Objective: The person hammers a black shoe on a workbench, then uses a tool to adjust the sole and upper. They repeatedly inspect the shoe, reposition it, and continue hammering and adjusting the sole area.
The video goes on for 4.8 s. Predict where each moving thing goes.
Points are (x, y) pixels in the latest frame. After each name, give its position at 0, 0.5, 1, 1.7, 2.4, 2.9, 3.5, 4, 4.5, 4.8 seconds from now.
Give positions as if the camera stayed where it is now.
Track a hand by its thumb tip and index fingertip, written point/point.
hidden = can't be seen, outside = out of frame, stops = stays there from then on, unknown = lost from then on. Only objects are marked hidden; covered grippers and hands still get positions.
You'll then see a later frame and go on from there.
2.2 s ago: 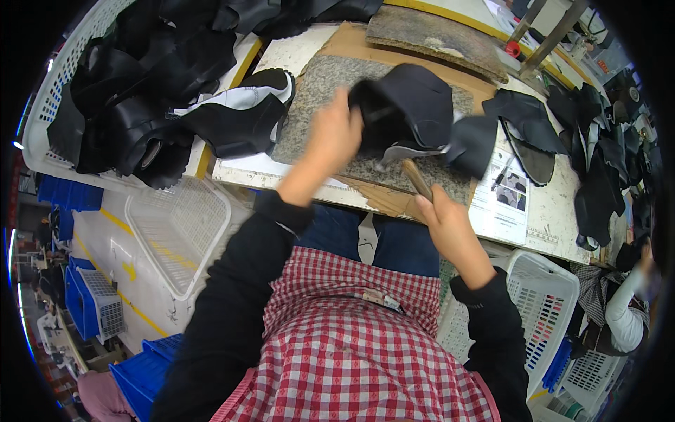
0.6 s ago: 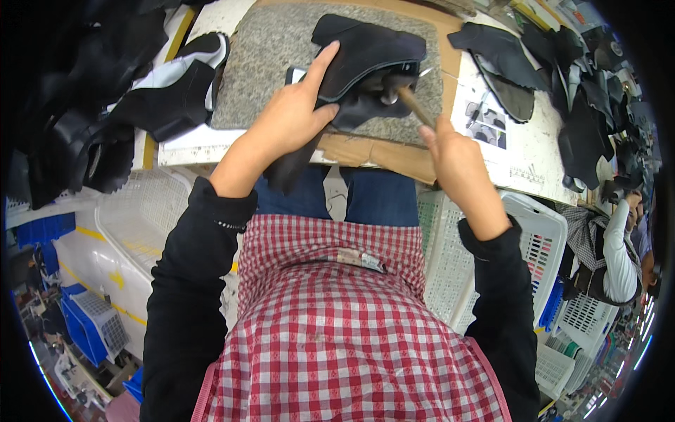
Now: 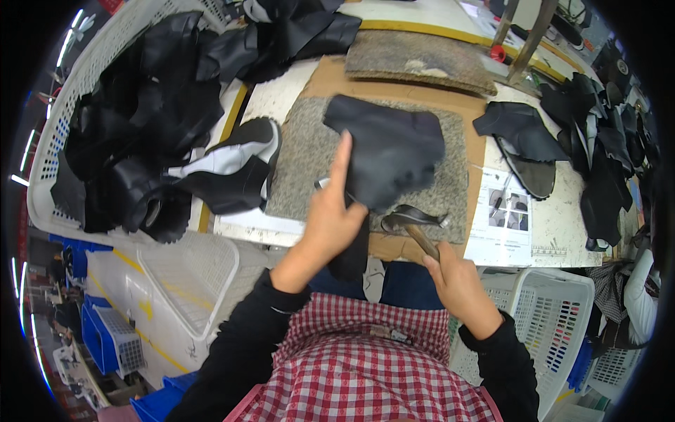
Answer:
black leather shoe upper: (382, 156) (282, 78) (282, 78) (282, 78) (282, 78) (282, 78) (282, 78) (282, 78) (282, 78) hidden
wooden-handled hammer: (422, 241) (412, 220) (441, 198) (457, 177) stops
black shoe upper with grey lining: (523, 142) (523, 142) (515, 133) (420, 217) (390, 229) (394, 235) (400, 237) (419, 234) (432, 217) (421, 220)
left hand: (364, 191)/(346, 128) (446, 144)/(461, 114) (412, 189)/(431, 174) (361, 236)/(354, 206) (350, 286)/(362, 274) (346, 284)/(351, 275) (341, 273)/(343, 269) (360, 279)/(379, 273) (369, 272)/(386, 275) (373, 272)/(394, 265)
right hand: (427, 255)/(439, 250) (421, 237)/(430, 217) (539, 136)/(534, 147) (410, 248)/(410, 226) (417, 286)/(422, 272) (446, 261)/(452, 257) (444, 280)/(450, 280) (463, 307)/(449, 287) (442, 267)/(441, 253) (439, 278)/(436, 267)

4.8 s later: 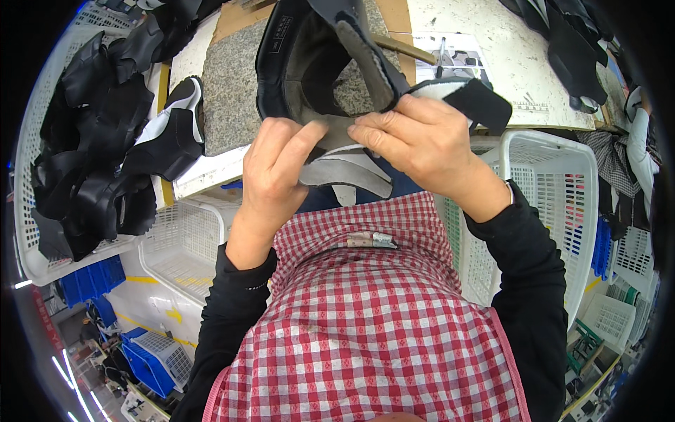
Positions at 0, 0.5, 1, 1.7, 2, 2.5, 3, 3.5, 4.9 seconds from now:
black shoe upper with grey lining: (337, 90) (332, 102) (350, 61) (326, 28) (338, 34) (417, 0) (367, 14) (291, 112) (267, 136)
left hand: (304, 160)/(316, 140) (314, 179)/(311, 149) (270, 68)/(261, 31) (332, 143)/(333, 126) (332, 218)/(330, 215) (223, 193)/(218, 192) (230, 182)/(195, 187) (182, 182)/(177, 162) (327, 281)/(345, 260)
right hand: (380, 141)/(366, 127) (381, 157)/(359, 138) (358, 87)/(357, 74) (369, 18)/(362, 14) (411, 8)/(397, 5) (494, 23)/(468, 6) (466, 12)/(435, 10) (329, 146)/(336, 136) (326, 122)/(324, 120)

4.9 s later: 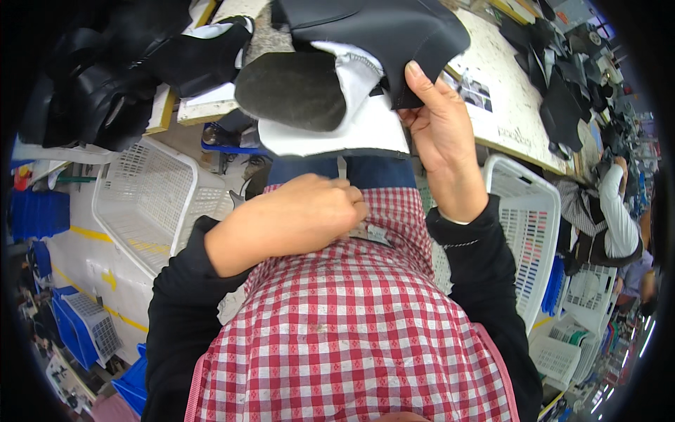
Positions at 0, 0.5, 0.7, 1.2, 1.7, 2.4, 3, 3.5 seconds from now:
black shoe upper with grey lining: (353, 63) (335, 62) (357, 48) (424, 38) (394, 104) (396, 100) (390, 93) (389, 90)
left hand: (352, 217)/(375, 198) (388, 119)/(399, 107) (382, 104)/(395, 91) (380, 74)/(406, 54) (371, 105)/(389, 111) (326, 113)/(348, 114) (292, 53)/(292, 67) (386, 50)/(376, 56)
right hand: (413, 70)/(403, 72) (412, 121)/(410, 83) (439, 81)/(427, 68) (439, 55)/(435, 56) (412, 98)/(406, 94) (366, 115)/(368, 106) (367, 111)/(367, 104) (365, 115)/(362, 112)

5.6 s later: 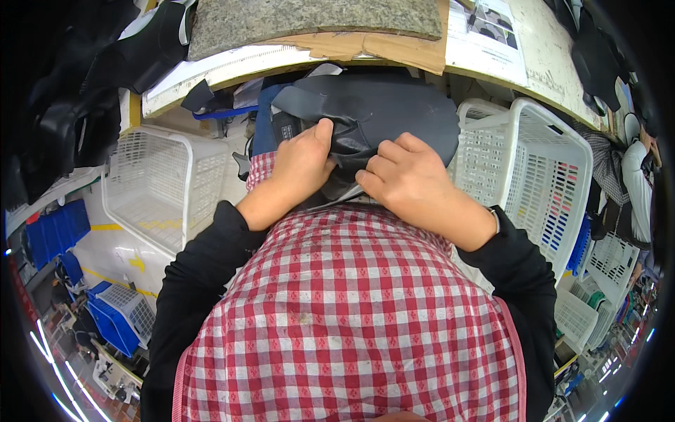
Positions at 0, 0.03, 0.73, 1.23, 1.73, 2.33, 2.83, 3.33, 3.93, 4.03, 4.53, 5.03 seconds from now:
black shoe upper with grey lining: (364, 129) (365, 128) (354, 130) (353, 132) (352, 129) (356, 139) (366, 155) (401, 162) (402, 167) (403, 166) (399, 164) (393, 154)
left hand: (331, 173)/(325, 129) (329, 173)/(328, 127) (354, 157)/(356, 147) (351, 156)/(355, 150) (347, 156)/(354, 149) (351, 156)/(350, 152) (347, 155)/(344, 112) (384, 165)/(387, 129) (390, 151)/(397, 149) (387, 154)/(396, 150) (395, 153)/(398, 152) (381, 125)/(377, 133)
right hand: (382, 184)/(371, 173) (383, 185)/(373, 172) (376, 159)/(388, 158) (368, 159)/(381, 161) (365, 158)/(379, 163) (399, 138)/(400, 123) (387, 159)/(410, 159) (428, 179)/(414, 158) (420, 187)/(411, 166) (420, 185)/(411, 165) (411, 181)/(407, 160) (404, 169)/(402, 153)

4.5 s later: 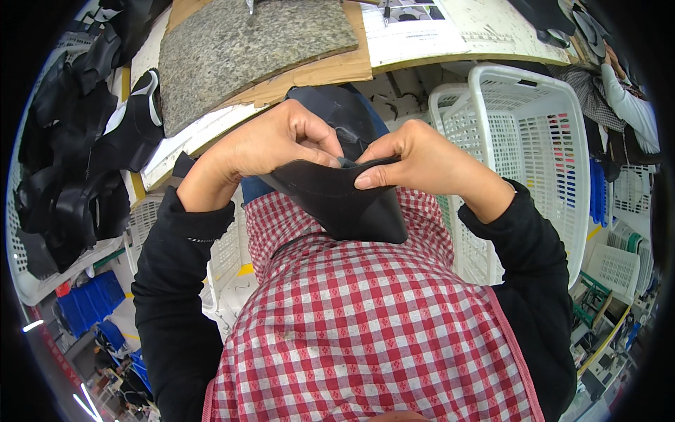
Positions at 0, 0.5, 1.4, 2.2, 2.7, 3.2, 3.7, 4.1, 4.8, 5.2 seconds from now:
black shoe upper with grey lining: (344, 177) (337, 170) (330, 166) (291, 186) (333, 167) (330, 165) (330, 165) (338, 166) stops
small black patch: (182, 165) (182, 165) (182, 165) (232, 104) (321, 106) (313, 133) (312, 137) (319, 130) (321, 125) (316, 136)
left hand: (334, 169)/(340, 166) (314, 149)/(318, 156) (243, 154)/(232, 146) (221, 118)/(229, 130) (317, 171)/(293, 142) (320, 169)/(290, 136) (317, 168)/(301, 152) (316, 167)/(301, 153) (322, 165)/(297, 125) (322, 168)/(304, 142)
right hand: (358, 189)/(356, 171) (352, 180)/(350, 166) (363, 173)/(373, 151) (256, 124)/(234, 117) (332, 101)/(326, 97) (339, 137)/(334, 136) (336, 142)/(330, 139) (341, 129)/(331, 122) (348, 115)/(344, 109) (340, 139)/(332, 137)

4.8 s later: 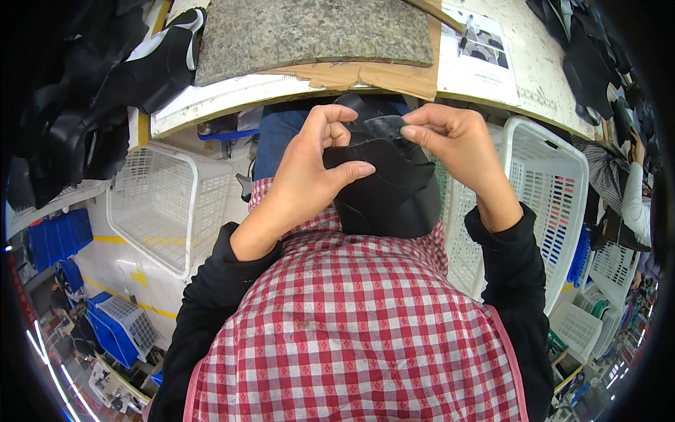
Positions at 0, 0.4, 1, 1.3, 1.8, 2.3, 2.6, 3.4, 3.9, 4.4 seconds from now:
small black patch: (380, 130) (372, 140) (370, 140) (360, 139) (362, 140) (369, 136) (369, 136) (373, 137) hidden hidden
left hand: (369, 170)/(356, 121) (369, 173)/(359, 141) (363, 172)/(356, 153) (356, 173)/(352, 153) (356, 173)/(350, 154) (359, 164)/(356, 146) (378, 163)/(378, 143) (355, 158)/(351, 149) (385, 173)/(376, 158) (371, 172)/(367, 166)
right hand: (408, 129)/(405, 122) (393, 150)/(386, 145) (397, 151)/(385, 146) (383, 196)/(369, 161) (381, 193)/(375, 162) (379, 183)/(383, 166) (376, 180)/(393, 169) (387, 177)/(402, 174) (393, 178)/(396, 170) (392, 185)/(406, 179)

